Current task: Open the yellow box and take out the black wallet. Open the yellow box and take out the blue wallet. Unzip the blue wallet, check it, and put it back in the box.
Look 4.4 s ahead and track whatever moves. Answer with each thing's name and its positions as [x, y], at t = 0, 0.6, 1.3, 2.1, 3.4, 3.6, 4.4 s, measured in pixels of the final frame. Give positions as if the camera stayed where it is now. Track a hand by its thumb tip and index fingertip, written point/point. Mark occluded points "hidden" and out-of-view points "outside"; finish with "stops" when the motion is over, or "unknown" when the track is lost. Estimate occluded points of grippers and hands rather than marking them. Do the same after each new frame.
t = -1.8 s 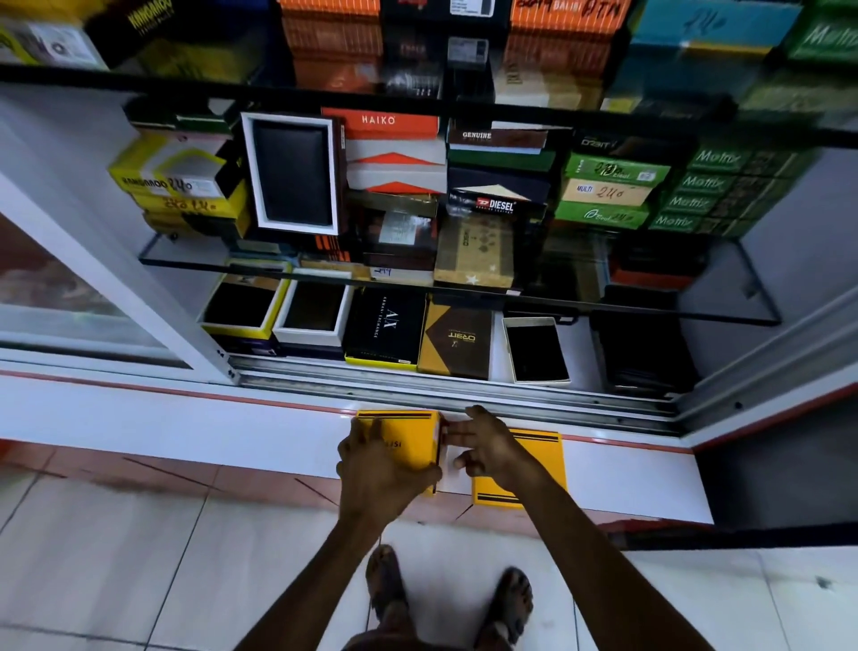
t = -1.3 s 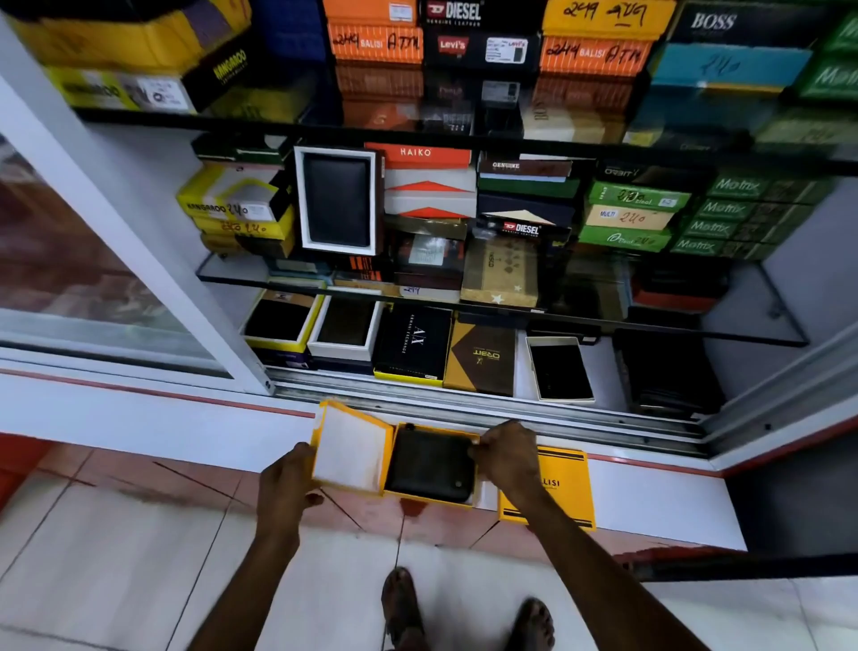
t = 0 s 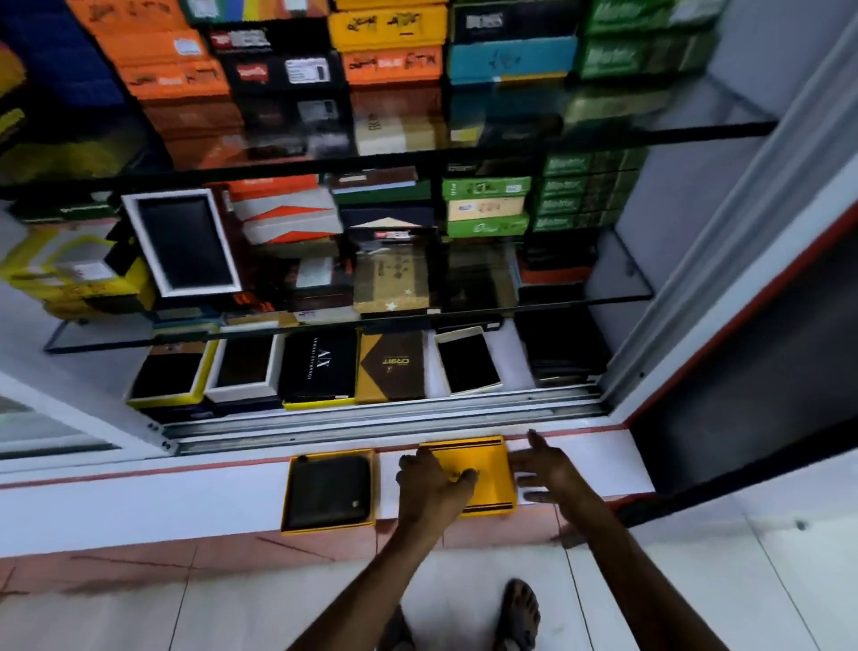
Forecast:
blue zip wallet: hidden hidden [484, 471] [457, 478] [372, 426] [386, 387] [412, 303]
left hand: [478, 469]/[434, 457] [519, 471]/[449, 457] [404, 495]/[411, 497] [414, 478]/[419, 487] [409, 374]/[423, 408] [384, 337]/[410, 356] [396, 318]/[411, 332]
right hand: [531, 433]/[507, 465] [539, 438]/[512, 457] [531, 464]/[530, 453] [481, 447]/[490, 463] [433, 373]/[433, 381] [431, 372]/[431, 371] [425, 370]/[417, 360]

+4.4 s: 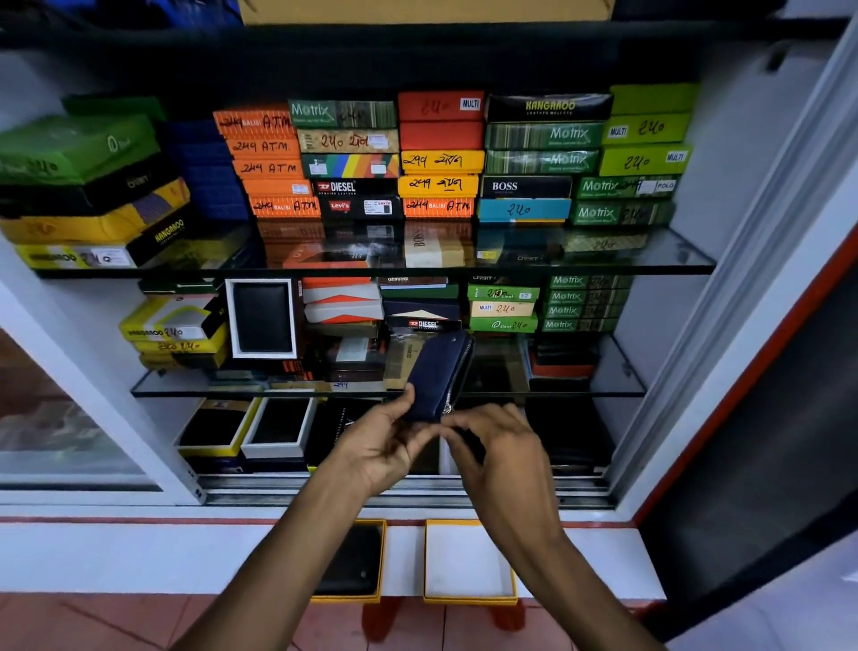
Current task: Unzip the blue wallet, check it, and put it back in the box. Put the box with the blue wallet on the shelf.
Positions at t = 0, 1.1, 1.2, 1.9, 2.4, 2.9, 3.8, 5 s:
yellow wallet box: [469, 561] [469, 561] [469, 561] [469, 561] [469, 561] [469, 561] [482, 344] [486, 318]
blue zip wallet: [438, 377] [467, 449] [472, 439] [461, 403] [461, 466] [467, 557] [481, 345] [484, 319]
left hand: [423, 389]/[434, 403] [443, 411]/[459, 415] [451, 409]/[465, 419] [420, 421]/[415, 390] [426, 484]/[424, 439] [444, 541]/[431, 535] [450, 350]/[439, 333] [324, 544]/[301, 549]
right hand: [445, 431]/[439, 423] [447, 387]/[440, 368] [446, 387]/[442, 366] [515, 409]/[504, 377] [504, 480]/[504, 446] [501, 550]/[504, 541] [526, 345]/[531, 330] [378, 539]/[371, 546]

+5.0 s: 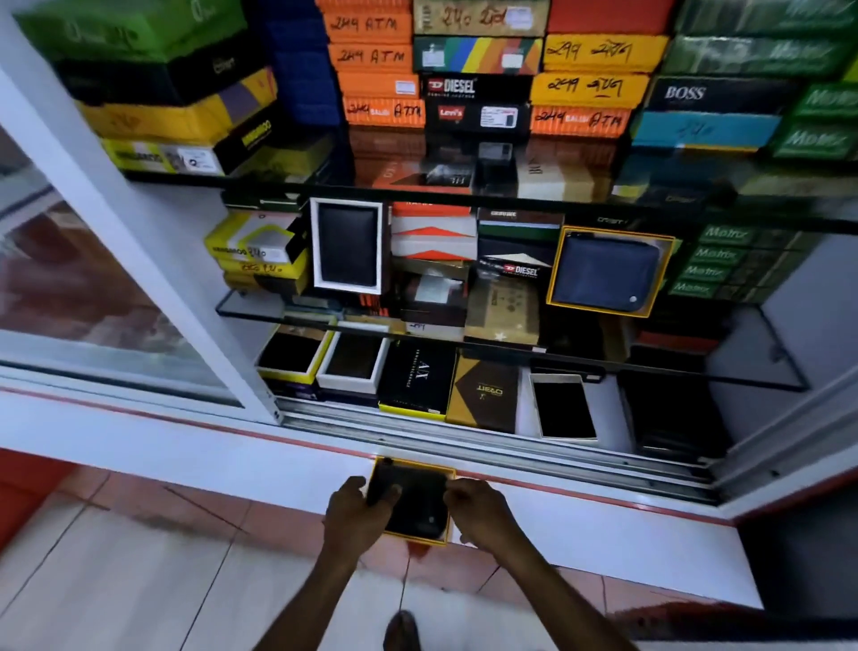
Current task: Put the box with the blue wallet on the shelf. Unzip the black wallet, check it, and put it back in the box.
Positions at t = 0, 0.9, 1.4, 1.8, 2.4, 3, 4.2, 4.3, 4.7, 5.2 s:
yellow wallet box: [410, 501] [452, 527] [452, 527] [452, 527] [452, 527] [452, 527] [452, 527] [452, 527] [452, 527] [445, 508]
black zip wallet: [410, 501] [439, 492] [419, 471] [441, 469] [535, 425] [548, 358] [523, 423] [519, 424] [486, 467] [445, 504]
left hand: [396, 488]/[371, 486] [414, 452]/[414, 474] unknown
right hand: [451, 492]/[441, 496] [462, 479]/[477, 476] [502, 431]/[486, 409] [515, 437]/[516, 433] [593, 375]/[595, 368] [552, 424]/[550, 417] [578, 420]/[558, 405] [562, 433]/[561, 396] [540, 465]/[536, 456] [480, 524]/[478, 509]

